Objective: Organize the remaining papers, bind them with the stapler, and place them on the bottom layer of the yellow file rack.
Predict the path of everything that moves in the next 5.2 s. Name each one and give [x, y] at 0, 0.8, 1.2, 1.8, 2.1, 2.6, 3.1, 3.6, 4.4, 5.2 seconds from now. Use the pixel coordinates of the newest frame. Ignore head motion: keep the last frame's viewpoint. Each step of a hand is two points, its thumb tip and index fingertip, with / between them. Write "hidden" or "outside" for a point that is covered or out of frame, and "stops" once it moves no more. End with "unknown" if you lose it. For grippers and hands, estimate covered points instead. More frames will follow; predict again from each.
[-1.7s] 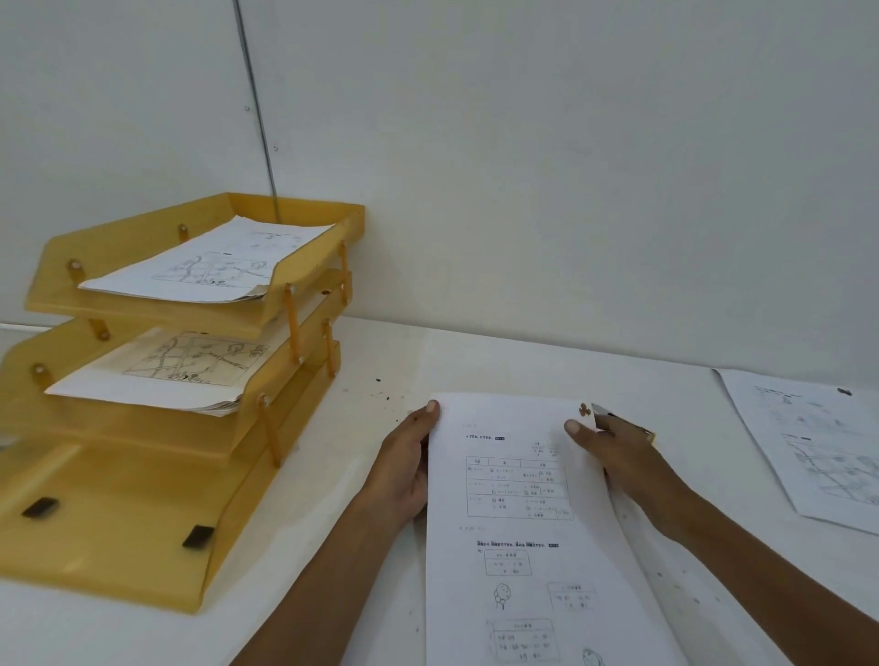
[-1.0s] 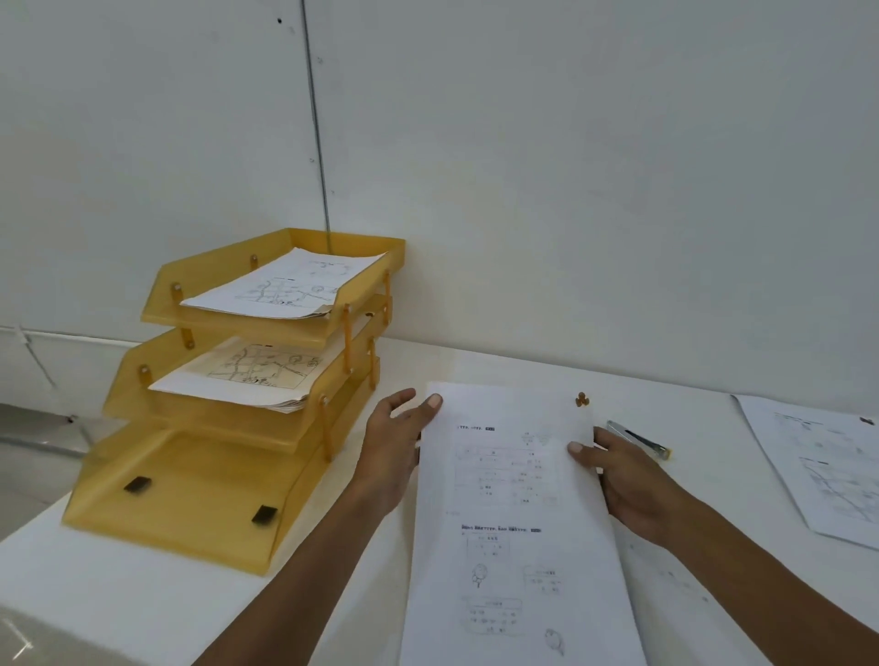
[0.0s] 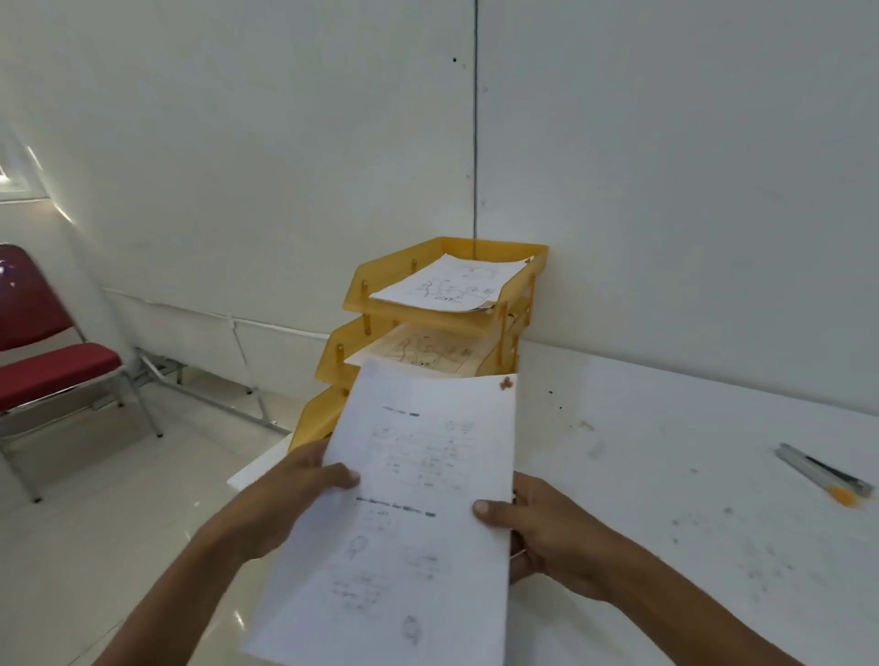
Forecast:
paper stack with printed tables: [405, 519] [341, 479] [368, 459] [396, 430] [401, 435] [403, 434] [420, 436] stops
left hand: [364, 479]/[369, 454] [299, 458]/[292, 431] unknown
right hand: [475, 500]/[460, 482] [368, 542]/[360, 535] [376, 500]/[362, 515] [478, 503]/[461, 512] [483, 501]/[466, 503] [496, 490]/[478, 492] [820, 494]/[787, 486] outside outside outside

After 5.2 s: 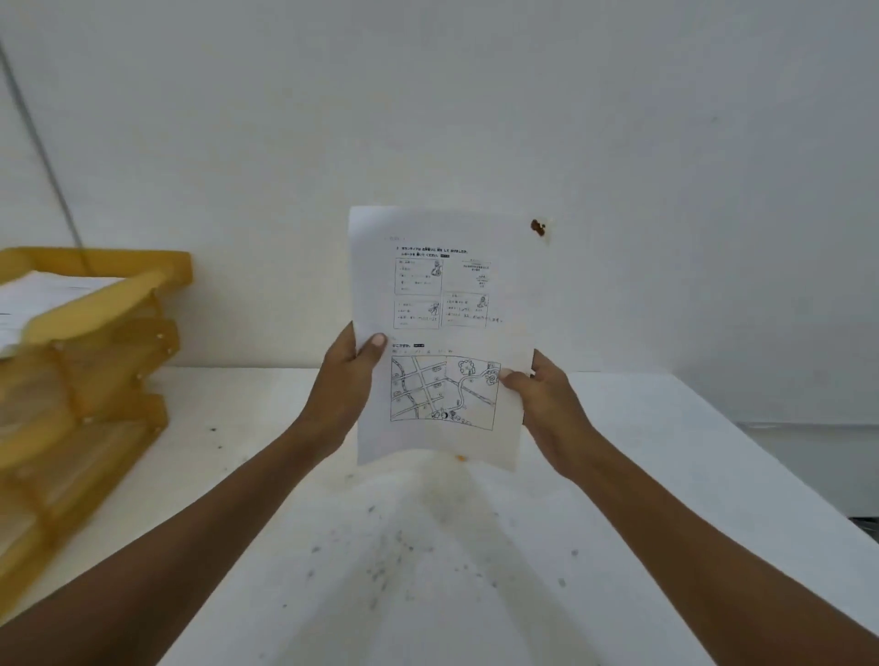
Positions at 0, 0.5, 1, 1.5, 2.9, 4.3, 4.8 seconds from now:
paper stack with printed map: [444, 336] [368, 370] [358, 439] [347, 507] [382, 569] [386, 573] [390, 568]
small silver and orange stapler: [445, 437] [445, 437] [445, 437] [445, 437] hidden [435, 428] [354, 381]
left hand: [378, 336]/[390, 317] [290, 403]/[305, 377] [278, 406]/[299, 386] [261, 398]/[277, 377] [316, 477]/[335, 466] stops
right hand: [499, 373]/[489, 351] [420, 413]/[418, 392] [424, 457]/[407, 435] [401, 488]/[391, 477] [303, 453]/[299, 444] [441, 441]/[457, 434] [358, 371]/[349, 389]

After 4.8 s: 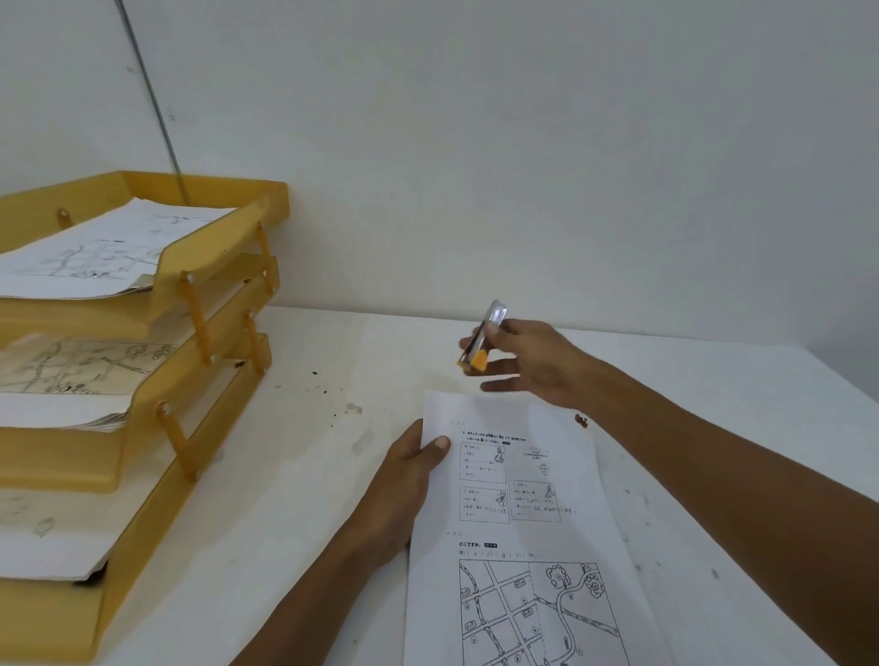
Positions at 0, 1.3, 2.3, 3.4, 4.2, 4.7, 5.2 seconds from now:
paper stack with printed map: [522, 536] [525, 539] [527, 534] [528, 531] [523, 530] [501, 415] [521, 355]
small silver and orange stapler: [483, 336] [446, 377] [441, 377] [426, 382] hidden hidden [634, 421]
left hand: [441, 439]/[459, 427] [438, 438]/[458, 425] [436, 436]/[452, 422] [440, 404]/[438, 408] [422, 400]/[418, 401] [394, 313]/[404, 310] [432, 373]/[446, 348]
right hand: [486, 325]/[471, 343] [441, 368]/[439, 384] [433, 370]/[439, 388] [424, 376]/[423, 383] [607, 389]/[616, 385] [569, 369]/[557, 350] [581, 375]/[577, 342]

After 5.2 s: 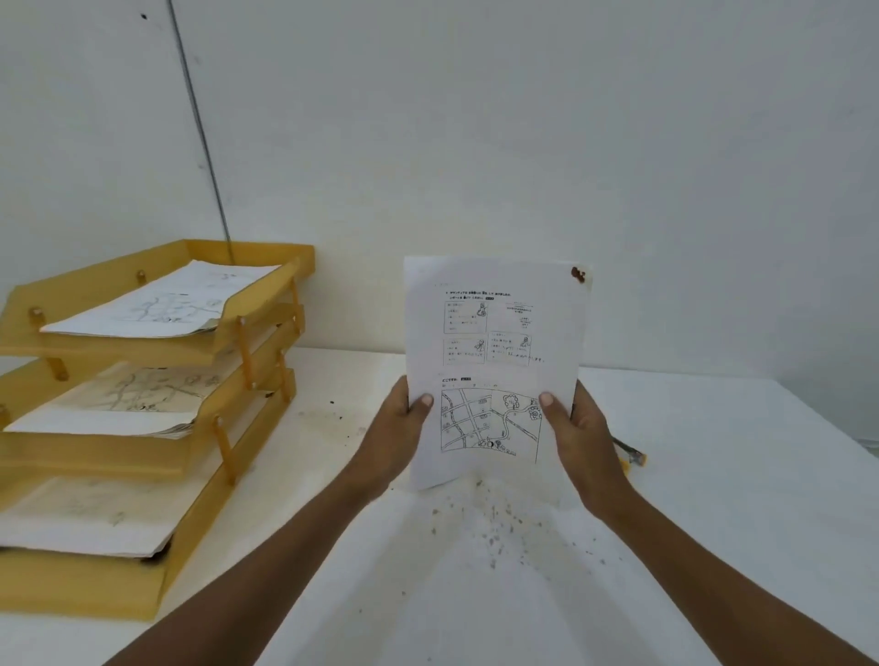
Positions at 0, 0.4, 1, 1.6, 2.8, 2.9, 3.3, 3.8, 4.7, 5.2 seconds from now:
paper stack with printed map: [494, 378] [437, 396] [191, 588] outside [119, 501] [116, 504] [117, 502] [96, 509] stops
left hand: [427, 395]/[438, 375] [378, 436]/[380, 399] outside/[82, 605] outside [74, 546]/[119, 511] [86, 550]/[121, 510] [65, 553]/[112, 517] [299, 464]/[317, 452] [332, 433]/[347, 431] [342, 437]/[354, 444]
right hand: [543, 394]/[540, 368] [492, 404]/[482, 379] [288, 597]/[253, 576] [89, 624]/[63, 619] [156, 555]/[126, 562] [175, 526]/[144, 538] [130, 584]/[154, 557] [352, 473]/[337, 450] [452, 444]/[436, 433] [460, 453]/[440, 445]

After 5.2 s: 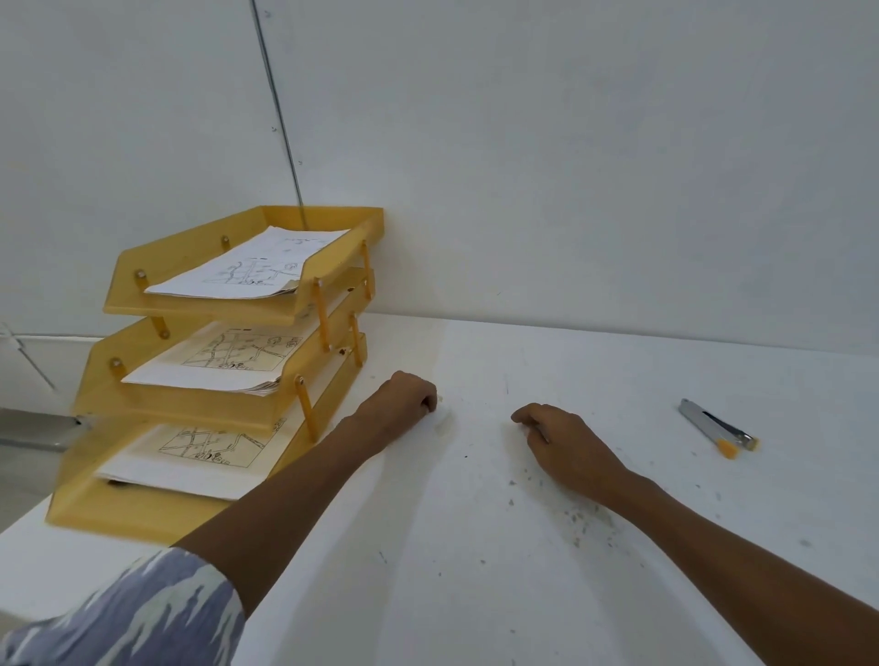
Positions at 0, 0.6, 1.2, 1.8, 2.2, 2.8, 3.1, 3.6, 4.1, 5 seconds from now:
small silver and orange stapler: [717, 427] [717, 427] [717, 427] [717, 427] [717, 427] [717, 427] [717, 427] [717, 427] [717, 427] [700, 421]
left hand: [414, 402]/[426, 410] [406, 398]/[411, 397] [411, 408]/[417, 410] [465, 427]/[466, 427] [694, 491]/[687, 495] outside outside outside outside [635, 419]/[645, 402]
right hand: [538, 425]/[516, 415] [468, 446]/[464, 448] [496, 443]/[475, 445] [561, 448]/[534, 444] [752, 514]/[716, 504] outside outside outside outside [704, 430]/[713, 425]

